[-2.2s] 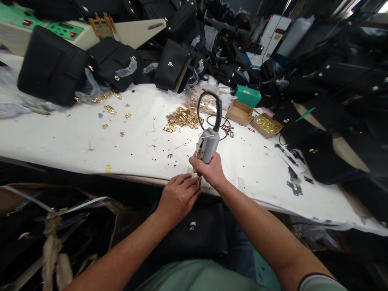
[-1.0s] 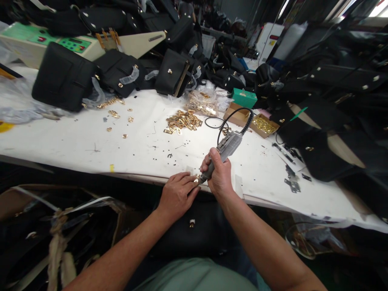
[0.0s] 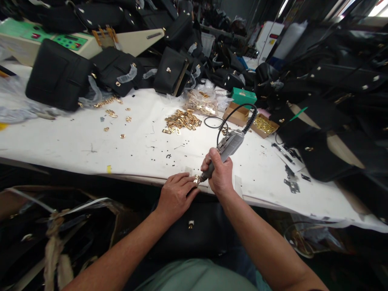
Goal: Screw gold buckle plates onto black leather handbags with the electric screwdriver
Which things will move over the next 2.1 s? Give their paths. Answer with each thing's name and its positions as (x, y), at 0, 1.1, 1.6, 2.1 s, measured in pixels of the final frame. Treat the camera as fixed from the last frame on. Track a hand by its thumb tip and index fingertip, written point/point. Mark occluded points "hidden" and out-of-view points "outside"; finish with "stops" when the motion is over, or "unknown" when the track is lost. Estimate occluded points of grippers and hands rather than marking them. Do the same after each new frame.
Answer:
grey electric screwdriver: (223, 153) (195, 155) (206, 160) (195, 159)
left hand: (197, 189)/(199, 184) (198, 187)/(193, 179) stops
right hand: (211, 149)/(208, 161) (178, 168)/(189, 172) (186, 170)/(191, 173) (179, 171)/(188, 175)

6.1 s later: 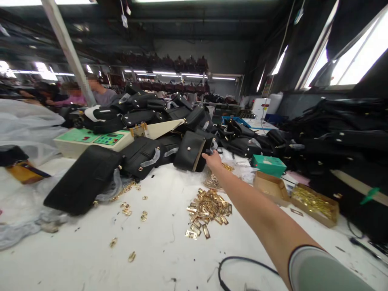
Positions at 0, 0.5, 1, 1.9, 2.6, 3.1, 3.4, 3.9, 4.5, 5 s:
black leather handbag: (192, 151) (197, 141) hidden hidden hidden hidden hidden hidden hidden hidden
right hand: (203, 155)/(207, 152) (206, 146)/(205, 141) unknown

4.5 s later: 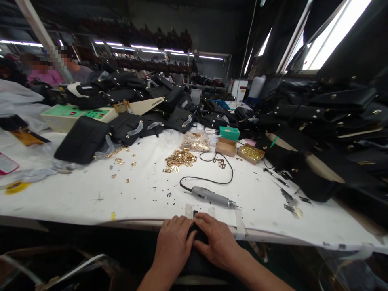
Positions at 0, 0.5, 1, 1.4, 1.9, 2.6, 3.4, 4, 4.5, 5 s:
black leather handbag: (197, 265) (205, 246) (204, 237) (202, 245) (201, 260) (202, 265) (201, 261) (201, 262) stops
gold buckle plate: hidden hidden (177, 167) (178, 176) (202, 197) (204, 207) (203, 202) stops
left hand: (190, 230)/(194, 226) (192, 226)/(195, 221) (190, 226)/(193, 221) (191, 226)/(194, 222) (194, 223)/(195, 219) (199, 215)/(199, 208) (199, 206)/(200, 210) (199, 208)/(200, 210) (199, 206)/(202, 204) (199, 206)/(202, 207)
right hand: (196, 244)/(192, 220) (181, 176)/(178, 171) (176, 172)/(175, 168) (181, 179)/(180, 181) (205, 199)/(205, 200) (205, 208)/(200, 201) (205, 205)/(202, 199) (204, 208)/(199, 203) stops

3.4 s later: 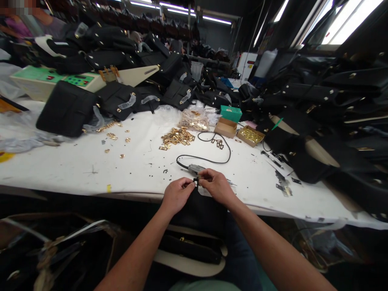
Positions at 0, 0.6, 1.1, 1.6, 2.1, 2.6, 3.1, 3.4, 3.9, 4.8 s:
gold buckle plate: (198, 179) (196, 181) (196, 181) (196, 181) (196, 181) (196, 181) (196, 181) (196, 182) (196, 183) (197, 187)
right hand: (200, 181)/(197, 176) (198, 184)/(194, 180) (199, 183)/(193, 181) (199, 183)/(195, 182) (200, 183)/(195, 181) (199, 183)/(195, 181) (199, 183)/(195, 183) (199, 184)/(195, 183) (200, 183)/(195, 180) (202, 188)/(198, 185)

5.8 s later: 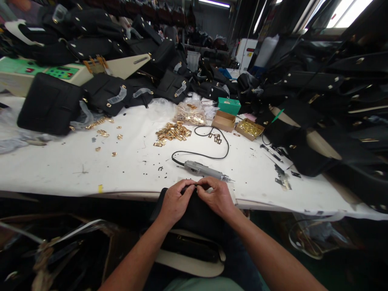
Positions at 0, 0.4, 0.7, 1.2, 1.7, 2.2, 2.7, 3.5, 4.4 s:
black leather handbag: (193, 230) (193, 228) (193, 228) (194, 228) (193, 228) (193, 230) (192, 232) (192, 232) (190, 237)
left hand: (193, 186)/(196, 183) (192, 185)/(197, 184) (192, 183)/(197, 183) (193, 183)/(197, 183) (193, 183)/(198, 183) (193, 182)/(197, 182) (194, 183)/(198, 181) (195, 182)/(198, 182) (187, 196)/(189, 196)

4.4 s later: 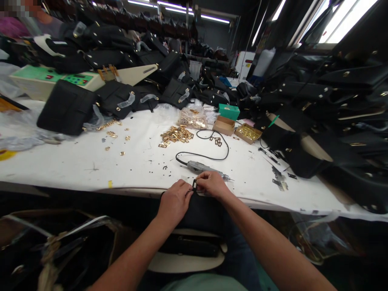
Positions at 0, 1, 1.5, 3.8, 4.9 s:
black leather handbag: (193, 230) (193, 225) (193, 221) hidden (192, 224)
gold backing plate: hidden hidden hidden (220, 142) (195, 180)
right hand: (199, 184)/(196, 184) (198, 185)/(195, 180) (199, 185)/(196, 180) (220, 143)/(222, 142) (198, 178)/(196, 175)

